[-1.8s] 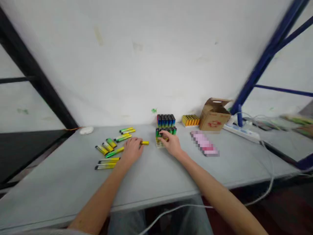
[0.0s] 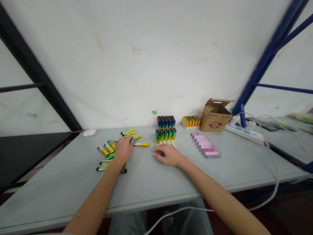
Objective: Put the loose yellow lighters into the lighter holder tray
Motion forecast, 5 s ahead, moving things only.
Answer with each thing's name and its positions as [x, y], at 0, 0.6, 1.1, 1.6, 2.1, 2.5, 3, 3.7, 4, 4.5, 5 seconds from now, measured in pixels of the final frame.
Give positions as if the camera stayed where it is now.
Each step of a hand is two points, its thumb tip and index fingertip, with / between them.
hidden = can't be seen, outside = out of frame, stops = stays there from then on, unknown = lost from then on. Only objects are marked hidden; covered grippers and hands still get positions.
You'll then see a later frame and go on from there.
green-yellow gradient lighter: [135, 138] [157, 143] [162, 139] [171, 136] [171, 137] [173, 136] [171, 136] [167, 139] [168, 137] [165, 137] [165, 137]
left hand: [132, 141]/[133, 137] [153, 144]/[152, 137] [151, 143]/[150, 134] [147, 144]/[147, 142] [147, 147]/[147, 144] [147, 147]/[147, 144] [147, 147]/[147, 144] [147, 147]/[147, 144] [147, 147]/[148, 144] [146, 147]/[147, 144] [142, 146]/[142, 145]
right hand: [157, 156]/[154, 154] [155, 151]/[153, 141] [159, 144]/[159, 143] [168, 135]/[165, 131] [169, 133]/[166, 132] [173, 130]/[174, 139] [170, 134]/[172, 140] [168, 135]/[166, 136] [165, 134]/[164, 135] [164, 140]/[163, 136] [166, 139]/[163, 134]

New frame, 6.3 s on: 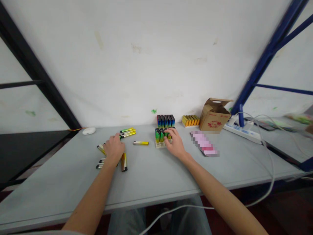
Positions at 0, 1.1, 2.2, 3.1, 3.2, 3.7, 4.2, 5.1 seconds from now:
green-yellow gradient lighter: hidden [168, 134] [168, 135] [154, 142] [148, 140] [141, 136] [146, 138] [142, 141]
left hand: [119, 142]/[119, 136] [152, 143]/[152, 140] [153, 143]/[155, 142] [159, 146]/[157, 147] [153, 141]/[152, 143] [147, 137]/[146, 137] [152, 139]/[152, 137] [142, 136]/[143, 145]
right hand: [166, 138]/[164, 133] [170, 128]/[167, 130] [169, 129]/[164, 131] [165, 134]/[160, 134] [173, 129]/[169, 131] [170, 135]/[171, 130] [170, 136]/[170, 132] [169, 137]/[170, 132]

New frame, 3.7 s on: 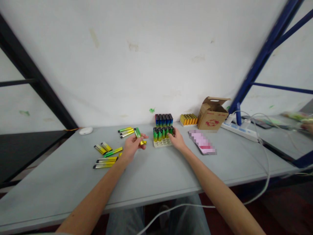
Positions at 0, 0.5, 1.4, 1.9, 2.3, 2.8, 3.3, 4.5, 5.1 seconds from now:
green-yellow gradient lighter: [139, 136] [143, 138] [139, 141] [141, 141] [143, 139] [152, 144] [166, 133] stops
left hand: [144, 137]/[144, 136] [150, 138]/[149, 136] [140, 136]/[140, 144] [141, 134]/[143, 144] [149, 142]/[148, 136] [158, 153]/[155, 150] [155, 149]/[152, 142] [142, 142]/[144, 139] [139, 142]/[141, 138]
right hand: [168, 134]/[169, 129] [168, 135]/[168, 131] [167, 136]/[168, 131] [167, 136]/[168, 131] [173, 130]/[174, 123] [155, 144]/[153, 140] [166, 131]/[165, 129] [169, 134]/[167, 132] [168, 136]/[164, 131]

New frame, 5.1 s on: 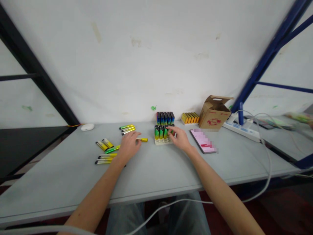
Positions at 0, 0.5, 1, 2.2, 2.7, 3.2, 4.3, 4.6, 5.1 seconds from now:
green-yellow gradient lighter: [113, 149] [128, 141] [136, 141] [140, 134] [138, 138] [139, 136] [138, 139] [140, 139] [141, 137]
left hand: [140, 139]/[142, 135] [148, 141]/[145, 135] [139, 139]/[138, 141] [143, 132]/[141, 128] [142, 130]/[145, 133] [142, 130]/[143, 133] [138, 133]/[140, 137] [141, 134]/[142, 138] [140, 132]/[144, 135]
right hand: [170, 134]/[166, 129] [170, 134]/[166, 129] [171, 132]/[167, 127] [163, 143]/[168, 123] unknown

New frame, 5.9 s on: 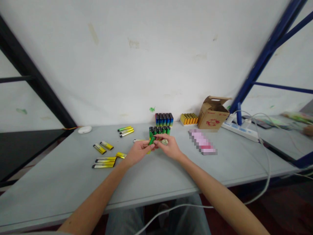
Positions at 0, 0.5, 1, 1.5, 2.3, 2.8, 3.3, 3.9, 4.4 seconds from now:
green-yellow gradient lighter: [151, 142] [167, 133] [167, 133] [167, 133] [167, 134] hidden hidden hidden hidden
green-yellow gradient lighter: [124, 129] [124, 129] [124, 129] [124, 129] [124, 129] [127, 128] [127, 129] [132, 130] [156, 137]
left hand: [156, 146]/[157, 148] [148, 140]/[147, 140] [144, 145]/[143, 141] [141, 144]/[140, 139] [141, 144]/[141, 141] [128, 130]/[128, 126] [124, 130]/[126, 128] [133, 125]/[129, 121] [156, 134]/[151, 130]
right hand: [155, 142]/[153, 138] [169, 130]/[169, 128] [168, 133]/[167, 129] [168, 134]/[166, 129] [162, 144]/[166, 137] [163, 144]/[166, 136] [162, 144]/[166, 135] [167, 134]/[173, 122] [156, 142]/[155, 136]

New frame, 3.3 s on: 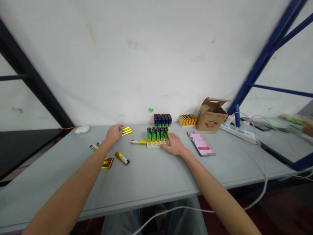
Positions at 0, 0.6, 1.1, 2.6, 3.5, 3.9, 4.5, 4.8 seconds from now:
green-yellow gradient lighter: [125, 129] [128, 131] [153, 138] [166, 136] stops
left hand: [122, 130]/[124, 128] [130, 126]/[127, 122] [153, 135]/[149, 131] [138, 142]/[141, 135] [141, 142]/[143, 137] stops
right hand: [160, 145]/[164, 136] [165, 135]/[171, 123] [154, 144]/[153, 138] [170, 128]/[168, 134] [171, 127]/[170, 134] [168, 131]/[170, 140] [167, 133]/[167, 138] [166, 134]/[166, 138]

